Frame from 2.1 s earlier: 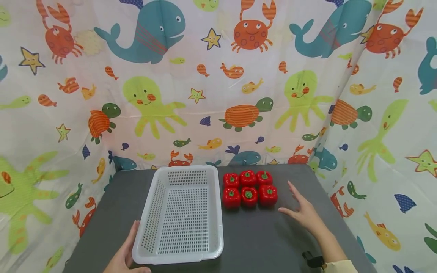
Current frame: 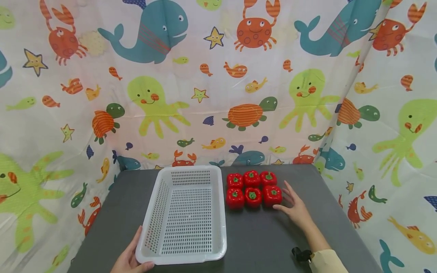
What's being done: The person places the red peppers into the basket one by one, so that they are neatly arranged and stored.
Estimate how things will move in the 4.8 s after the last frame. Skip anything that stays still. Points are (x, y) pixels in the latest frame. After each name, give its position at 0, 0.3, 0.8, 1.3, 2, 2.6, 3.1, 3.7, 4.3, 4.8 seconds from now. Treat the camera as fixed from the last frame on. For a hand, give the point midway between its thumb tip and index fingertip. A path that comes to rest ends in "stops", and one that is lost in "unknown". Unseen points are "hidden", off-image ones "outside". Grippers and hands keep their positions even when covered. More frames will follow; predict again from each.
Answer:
red bell pepper: (272, 196) (272, 196) (272, 196) (272, 196) (274, 194) (279, 190) (278, 184) (269, 180) (257, 178) (247, 174)
right hand: (280, 192) (278, 191) (276, 192) (274, 193) (276, 192) (280, 186) (279, 181) (271, 177) (259, 175) (249, 173)

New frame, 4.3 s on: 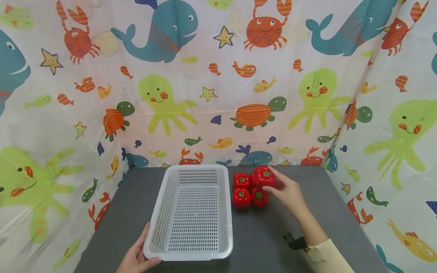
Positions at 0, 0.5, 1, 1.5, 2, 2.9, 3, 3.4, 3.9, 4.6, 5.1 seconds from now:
red bell pepper: (264, 178) (255, 174) (244, 171) (233, 170) (216, 171) (202, 170) (201, 169) (196, 169) (193, 172) (190, 177) (188, 179)
right hand: (267, 176) (256, 173) (247, 168) (236, 167) (219, 168) (204, 166) (203, 166) (198, 165) (195, 168) (193, 172) (192, 175)

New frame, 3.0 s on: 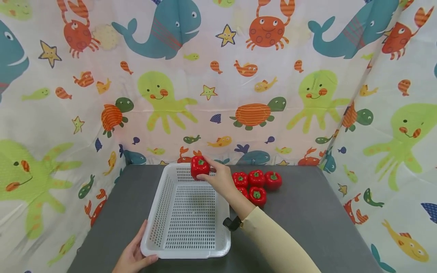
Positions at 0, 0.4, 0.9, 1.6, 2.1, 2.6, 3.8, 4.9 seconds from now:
red bell pepper: (200, 168) (195, 167) (192, 170) (189, 175) (187, 177) (184, 179) (182, 181) (183, 183)
right hand: (203, 164) (198, 164) (194, 166) (192, 171) (191, 174) (188, 176) (186, 179) (191, 171)

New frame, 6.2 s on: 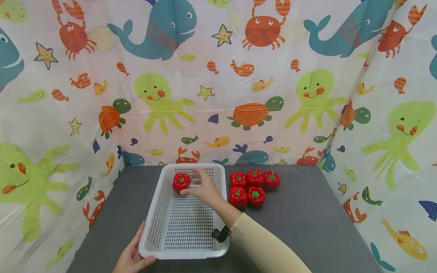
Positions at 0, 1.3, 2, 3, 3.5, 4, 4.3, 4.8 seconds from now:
right hand: (188, 178) (207, 178) (225, 180) (261, 179) (264, 183) (262, 188) (259, 191) (257, 193)

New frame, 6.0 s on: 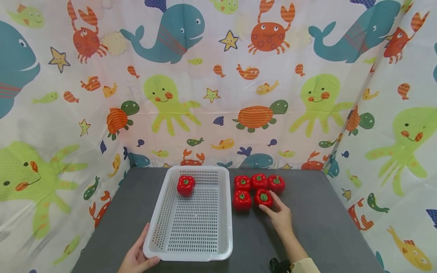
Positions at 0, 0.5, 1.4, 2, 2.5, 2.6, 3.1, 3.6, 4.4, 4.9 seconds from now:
red bell pepper: (264, 199) (264, 196) (264, 189) (257, 182) (247, 178) (245, 177) (232, 175) (223, 173) (210, 172) (206, 176)
right hand: (266, 196) (267, 192) (266, 184) (260, 179) (251, 174) (250, 173) (238, 171) (229, 169) (215, 167) (210, 170)

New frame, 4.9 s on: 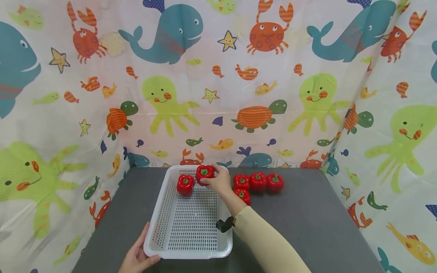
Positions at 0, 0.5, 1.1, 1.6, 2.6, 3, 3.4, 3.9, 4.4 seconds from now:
red bell pepper: (205, 175) (203, 181) (202, 184) (202, 187) stops
right hand: (209, 170) (206, 175) (206, 180) (206, 183) (207, 184) (208, 180) (207, 175) (209, 173) (215, 172)

